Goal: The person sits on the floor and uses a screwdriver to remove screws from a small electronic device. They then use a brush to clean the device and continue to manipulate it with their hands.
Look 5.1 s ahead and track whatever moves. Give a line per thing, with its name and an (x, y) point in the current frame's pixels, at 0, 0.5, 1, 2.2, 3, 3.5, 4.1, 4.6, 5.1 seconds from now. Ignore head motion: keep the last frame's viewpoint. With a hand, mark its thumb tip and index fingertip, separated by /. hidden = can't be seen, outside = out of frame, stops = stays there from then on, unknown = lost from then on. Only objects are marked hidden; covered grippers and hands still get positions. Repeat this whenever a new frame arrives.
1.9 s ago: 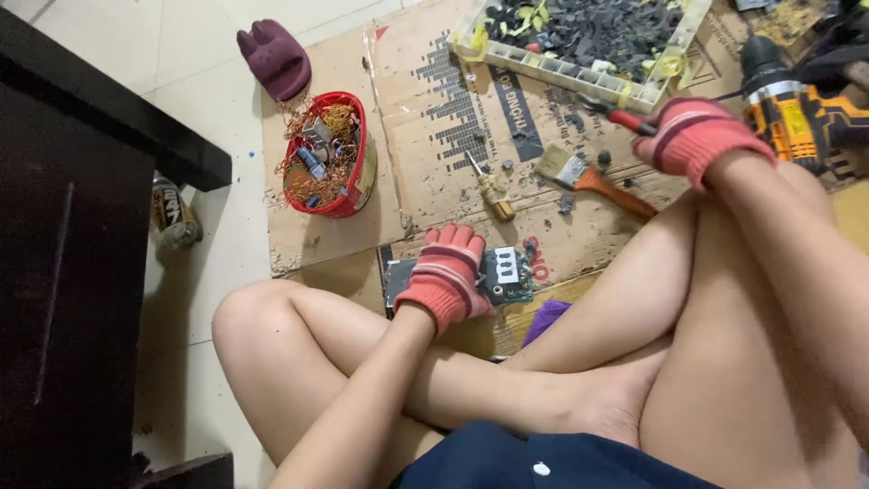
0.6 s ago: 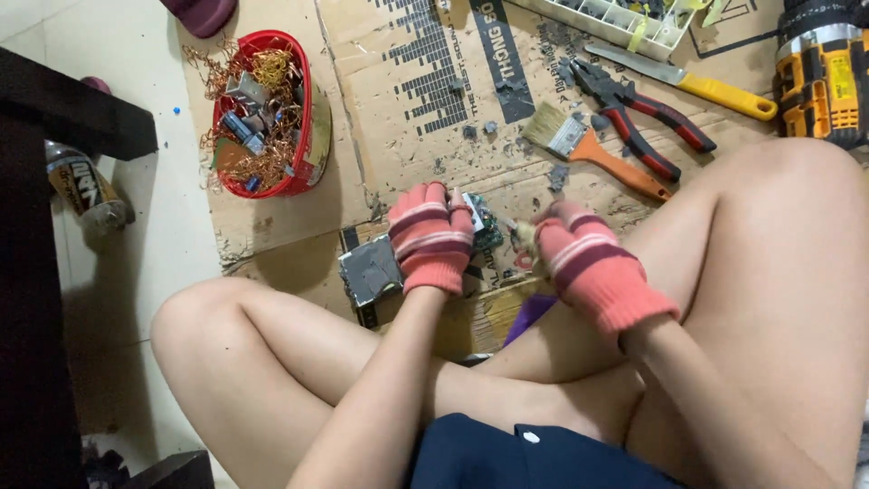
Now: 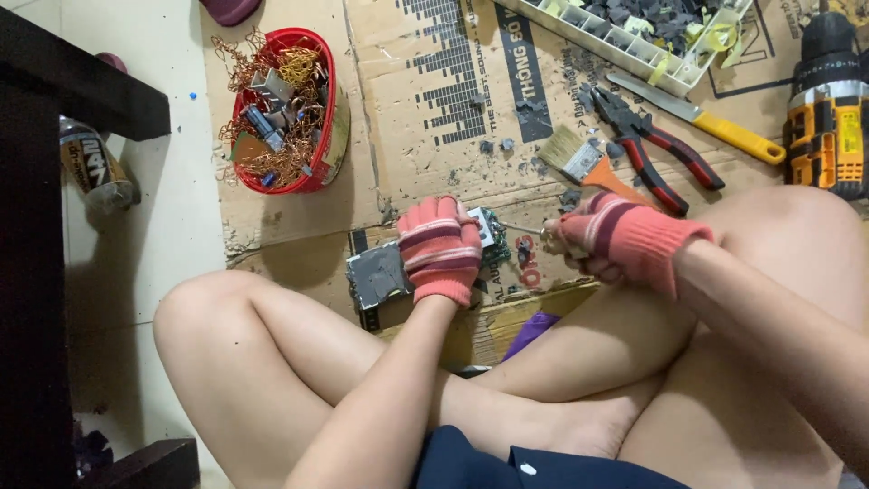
small screwdriver with tan handle: (554, 236) (539, 230) (525, 234) (549, 233) (536, 271) (538, 259) (529, 242) (535, 242) (522, 243)
right hand: (559, 233)/(556, 250) (537, 221)/(554, 225) (523, 246)/(535, 249) (551, 236)/(553, 232) (536, 270)/(536, 284) (541, 257)/(547, 274) (522, 229)/(547, 240) (525, 251)/(543, 261) (521, 255)/(538, 257)

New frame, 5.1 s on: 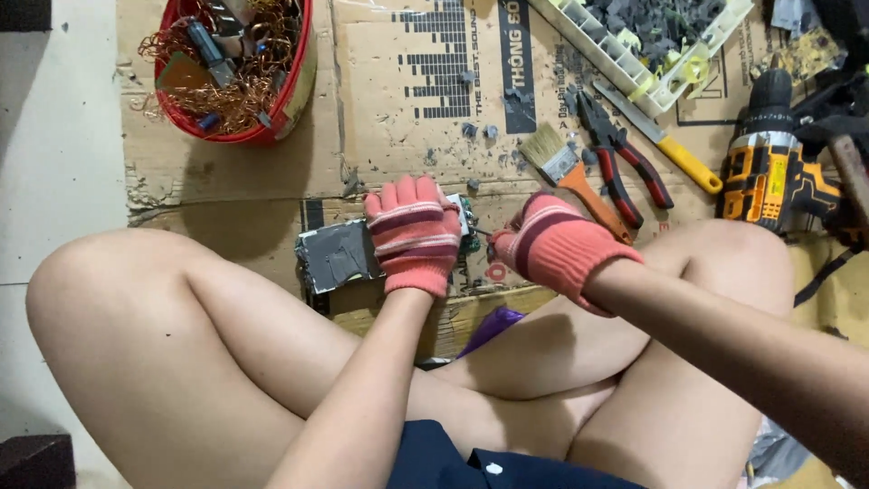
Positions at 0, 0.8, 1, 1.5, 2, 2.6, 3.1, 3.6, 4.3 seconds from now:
small screwdriver with tan handle: (493, 238) (490, 246) (498, 248) (520, 252) (508, 227) (483, 227) (486, 228) (488, 228) (514, 269)
right hand: (493, 251)/(505, 254) (510, 288)/(515, 269) (477, 265)/(487, 254) (525, 248)/(522, 266) (522, 211)/(529, 227) (480, 225)/(498, 239) (500, 301)/(509, 302) (547, 277)/(536, 274) (525, 278)/(522, 260)

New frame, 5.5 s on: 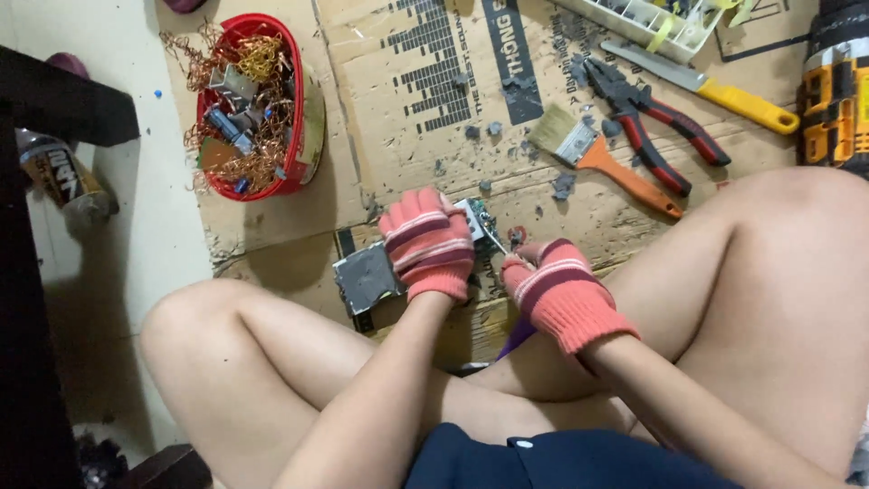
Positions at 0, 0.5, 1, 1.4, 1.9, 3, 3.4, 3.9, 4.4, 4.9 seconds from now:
small screwdriver with tan handle: (511, 257) (522, 268) (522, 266) (529, 266) (530, 262) stops
right hand: (506, 260)/(514, 253) (530, 274)/(520, 277) (528, 274)/(521, 273) (532, 281)/(518, 283) (531, 273)/(524, 281) (544, 239)/(549, 270) (535, 261)/(523, 265) (538, 263)/(530, 274) (540, 268)/(531, 273) (537, 260)/(529, 263)

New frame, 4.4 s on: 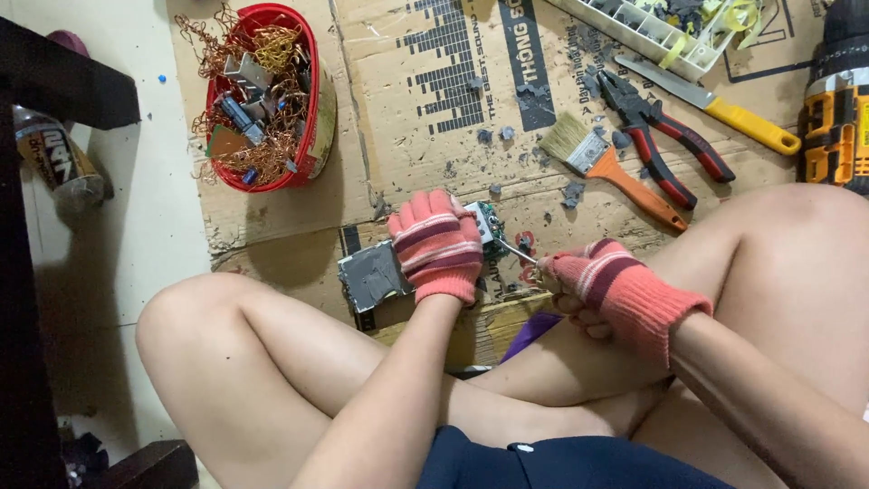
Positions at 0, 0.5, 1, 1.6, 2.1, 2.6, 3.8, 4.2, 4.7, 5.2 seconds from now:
small screwdriver with tan handle: (543, 268) (542, 267) (542, 265) (539, 268) (523, 256) (513, 251) hidden (522, 258) (512, 269) (544, 233)
right hand: (550, 275)/(539, 280) (547, 267)/(536, 270) (548, 277)/(536, 280) (539, 272)/(533, 277) (532, 272)/(526, 268) (535, 260)/(526, 248) (484, 307)/(507, 273) (513, 282)/(524, 250) (506, 277)/(520, 261) (542, 233)/(536, 243)

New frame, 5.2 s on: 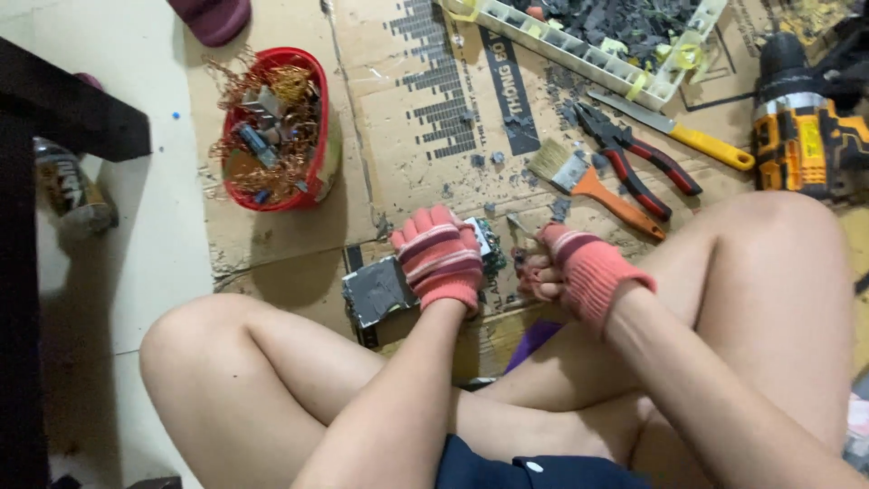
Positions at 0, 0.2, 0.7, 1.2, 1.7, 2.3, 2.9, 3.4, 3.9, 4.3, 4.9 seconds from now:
small screwdriver with tan handle: (538, 240) (548, 238) (531, 277) (530, 281) (530, 277) (513, 270) (496, 276) (485, 281) (466, 281) (462, 278) (507, 271)
left hand: (465, 225)/(447, 225) (463, 226)/(447, 229) (463, 225)/(448, 226) (464, 225)/(448, 227) (460, 222)/(448, 227) (465, 226)/(449, 227) (464, 223)/(448, 224) (459, 219)/(444, 223) (468, 221)/(460, 223) (476, 223)/(466, 219) (459, 222)/(447, 213)
right hand: (536, 241)/(531, 250) (546, 251)/(539, 252) (542, 285)/(538, 278) (532, 288)/(537, 278) (534, 281)/(534, 277) (515, 285)/(518, 270) (453, 316)/(460, 320) (472, 280)/(484, 300) (422, 312)/(437, 297) (399, 314)/(405, 290) (495, 292)/(504, 300)

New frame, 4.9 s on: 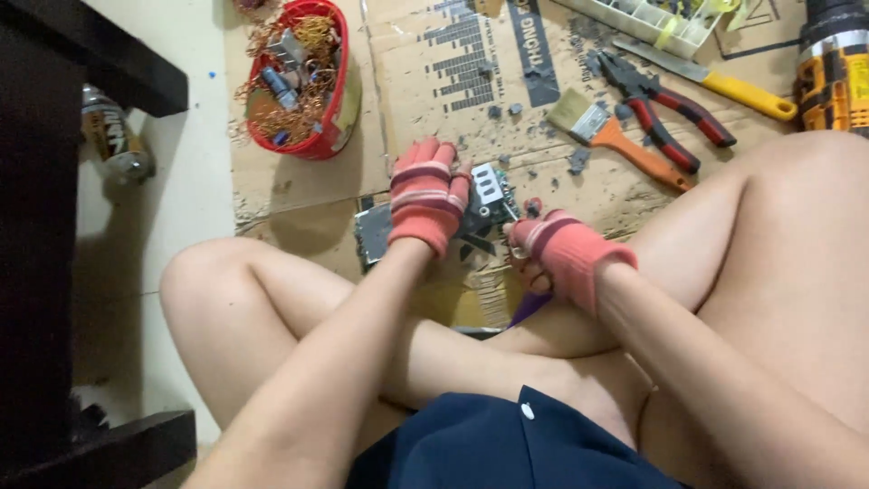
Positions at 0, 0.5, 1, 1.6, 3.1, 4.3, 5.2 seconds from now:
small screwdriver with tan handle: (519, 224) (529, 142) (502, 135) (487, 138) (485, 144) (579, 138) (527, 179)
circuit board with gray coating: (432, 216) (445, 177) (443, 171) (448, 172) (442, 166) (441, 164) (456, 194)
left hand: (467, 167)/(456, 160) (462, 110)/(446, 112) (463, 112)/(451, 113) (460, 111)/(447, 110) (451, 114)/(438, 115) (468, 133)/(422, 117) (451, 123)/(431, 123)
right hand: (506, 245)/(516, 255) (525, 152)/(532, 143) (491, 167)/(495, 172) (444, 172)/(440, 175) (463, 176)/(489, 189) (566, 156)/(560, 172) (534, 190)/(524, 193)

